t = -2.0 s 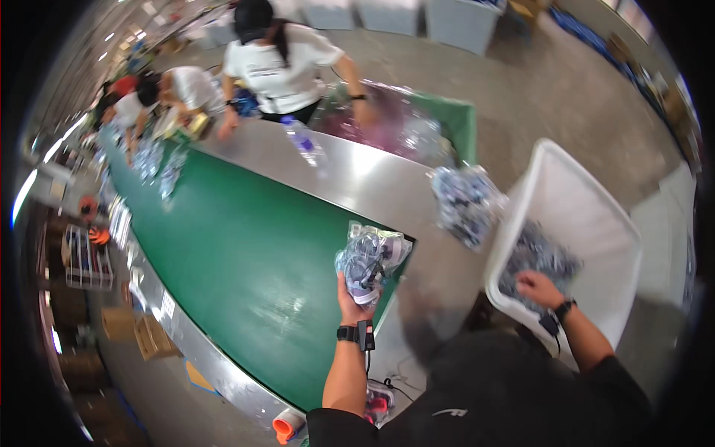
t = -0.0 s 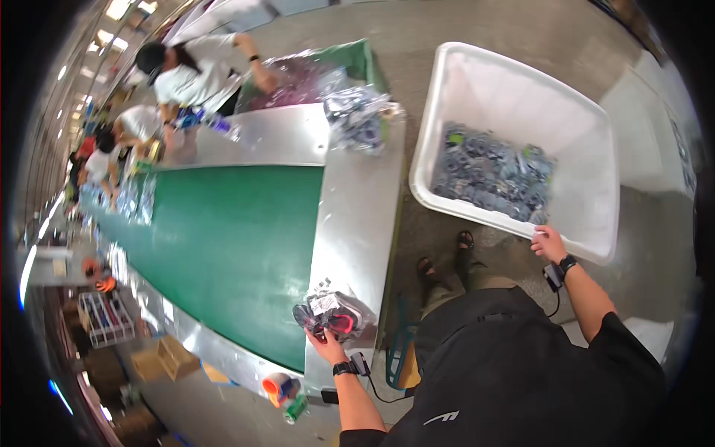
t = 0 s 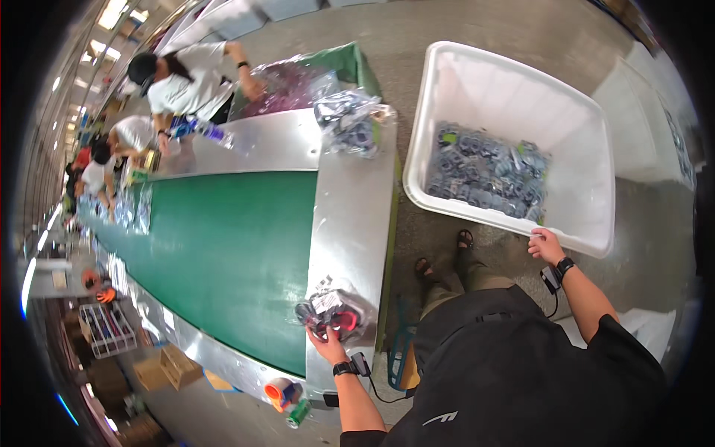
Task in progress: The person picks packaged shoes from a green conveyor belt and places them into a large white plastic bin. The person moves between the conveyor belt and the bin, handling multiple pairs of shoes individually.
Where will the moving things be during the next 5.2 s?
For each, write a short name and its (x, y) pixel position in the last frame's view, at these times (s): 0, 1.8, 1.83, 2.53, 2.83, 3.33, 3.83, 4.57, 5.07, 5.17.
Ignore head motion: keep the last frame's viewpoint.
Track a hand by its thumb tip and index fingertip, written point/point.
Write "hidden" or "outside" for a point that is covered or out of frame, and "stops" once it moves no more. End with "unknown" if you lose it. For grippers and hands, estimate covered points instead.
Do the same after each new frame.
bagged black and red shoes: (333, 315) (687, 285) (688, 284) hidden hidden hidden hidden hidden hidden hidden
left hand: (330, 326)/(312, 324) (672, 264)/(667, 271) (673, 265)/(668, 270) (688, 252)/(684, 254) (686, 246)/(683, 245) (684, 254)/(682, 253) (685, 270)/(683, 270) unknown
right hand: (534, 236)/(533, 231) (671, 292)/(666, 286) (672, 291)/(667, 286) (686, 282)/(685, 280) (686, 297)/(685, 295) (681, 325)/(682, 322) unknown

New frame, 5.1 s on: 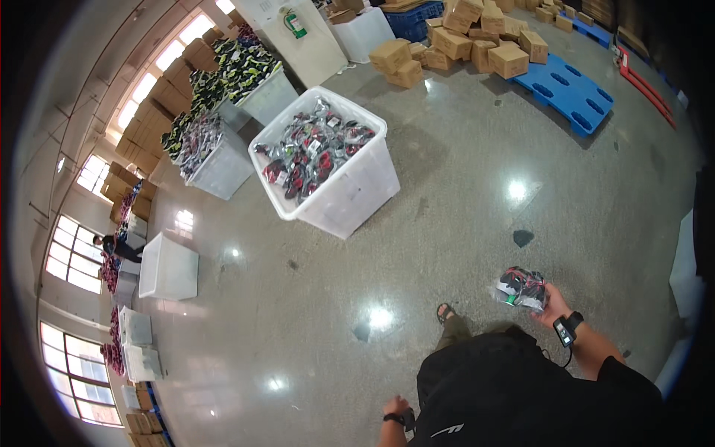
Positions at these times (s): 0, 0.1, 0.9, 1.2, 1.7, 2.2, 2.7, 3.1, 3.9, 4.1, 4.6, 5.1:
bagged black and red shoes: (521, 288) (517, 266) (469, 123) (467, 111) (458, 87) (440, 57) (448, 33) (444, 21) (506, 18) (537, 28) (613, 110) (647, 112)
left hand: (403, 396)/(403, 396) (386, 360)/(383, 363) (375, 200)/(375, 204) (365, 162)/(362, 168) (364, 149)/(363, 157) (353, 145)/(347, 148) (375, 102)/(371, 106) (392, 92)/(390, 93) (447, 50)/(447, 53) (476, 56)/(475, 58) (532, 68)/(531, 69) (597, 80)/(596, 82)
right hand: (546, 280)/(536, 288) (543, 258)/(533, 265) (484, 112)/(479, 119) (478, 100)/(472, 107) (467, 78)/(463, 85) (451, 53)/(444, 58) (454, 34)/(449, 38) (451, 20)/(448, 24) (513, 19)/(513, 22) (544, 31)/(542, 32) (618, 111)/(614, 114) (658, 126)/(654, 131)

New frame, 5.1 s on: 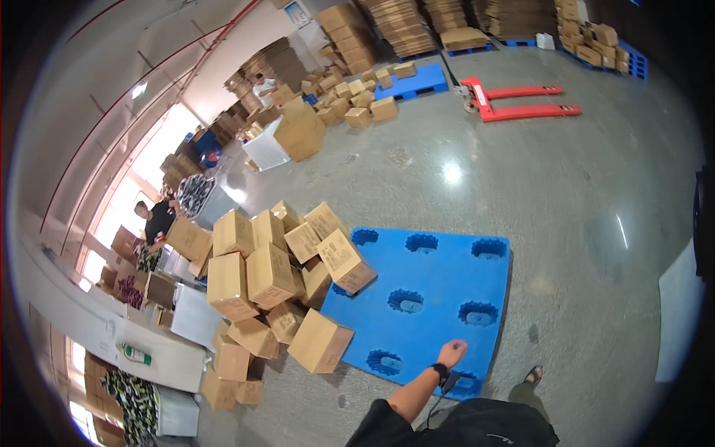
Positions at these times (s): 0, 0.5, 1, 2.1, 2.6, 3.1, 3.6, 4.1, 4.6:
bagged black and red shoes: (589, 368) (634, 237) (576, 167) (408, 113) (348, 121) (290, 136) (259, 148) (225, 165) (216, 175)
left hand: (466, 347)/(465, 349) (477, 342)/(477, 349) (469, 213)/(469, 218) (375, 170)/(376, 173) (352, 177)/(354, 175) (311, 185)/(313, 185) (271, 195)/(273, 195) (270, 197)/(271, 198) (224, 198)/(226, 200)
right hand: (601, 416)/(595, 409) (639, 230)/(632, 233) (581, 153)/(576, 160) (411, 104)/(411, 108) (349, 115)/(350, 118) (292, 129)/(291, 132) (261, 143)/(259, 146) (227, 160)/(226, 162) (218, 171)/(217, 173)

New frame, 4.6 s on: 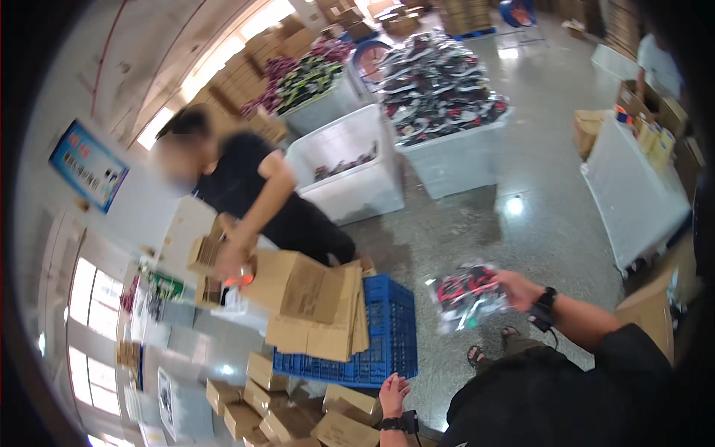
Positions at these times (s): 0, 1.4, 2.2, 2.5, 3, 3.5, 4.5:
bagged black and red shoes: (468, 295) outside hidden hidden hidden hidden hidden
left hand: (395, 378)/(399, 375) outside unknown
right hand: (492, 279)/(482, 282) outside unknown

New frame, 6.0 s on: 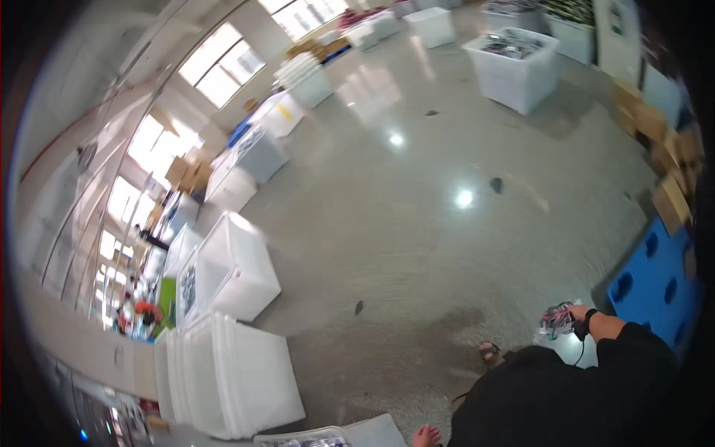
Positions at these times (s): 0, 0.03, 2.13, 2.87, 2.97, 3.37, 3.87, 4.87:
bagged black and red shoes: (557, 321) (550, 313) (288, 174) (220, 200) (214, 205) (188, 228) (174, 258) (160, 277)
left hand: (425, 434)/(425, 433) (422, 425)/(423, 424) (234, 219)/(237, 221) (208, 224)/(209, 227) (204, 228)/(205, 231) (203, 251)/(205, 252) (180, 269)/(182, 272) (170, 301)/(171, 301)
right hand: (564, 313)/(563, 320) (556, 302)/(556, 308) (288, 170)/(286, 172) (220, 193)/(221, 195) (214, 198)/(215, 200) (187, 224)/(189, 226) (172, 253)/(173, 256) (159, 273)/(161, 274)

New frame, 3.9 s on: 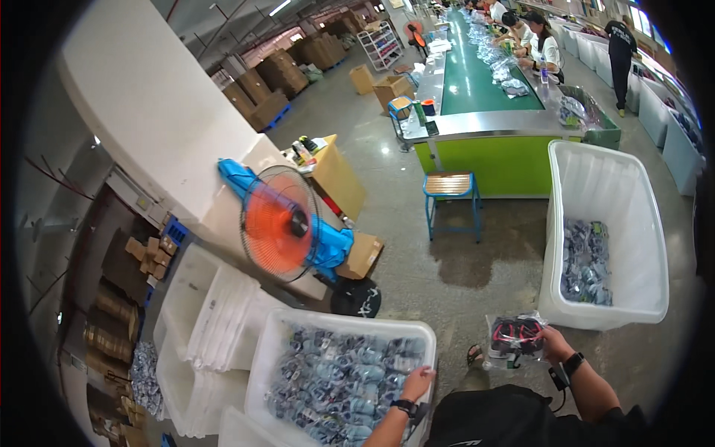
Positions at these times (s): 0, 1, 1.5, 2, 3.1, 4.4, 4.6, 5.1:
bagged black and red shoes: (516, 340) (534, 160) (535, 113) (540, 101) (553, 101) stops
bagged light blue shoes with green tag: hidden (516, 88) (516, 88) (516, 88) (511, 88) (523, 88) (535, 89) (566, 103)
left hand: (434, 373)/(430, 368) (438, 226)/(438, 228) (468, 154)/(468, 157) (466, 136)/(466, 139) (472, 114)/(472, 118) (513, 87)/(518, 95) (526, 87)/(530, 92) (557, 97)/(561, 106)
right hand: (539, 335)/(533, 332) (545, 155)/(544, 160) (542, 109)/(543, 114) (545, 97)/(548, 104) (514, 94)/(522, 94) (528, 85)/(535, 92) (536, 93)/(549, 97) (574, 119)/(580, 119)

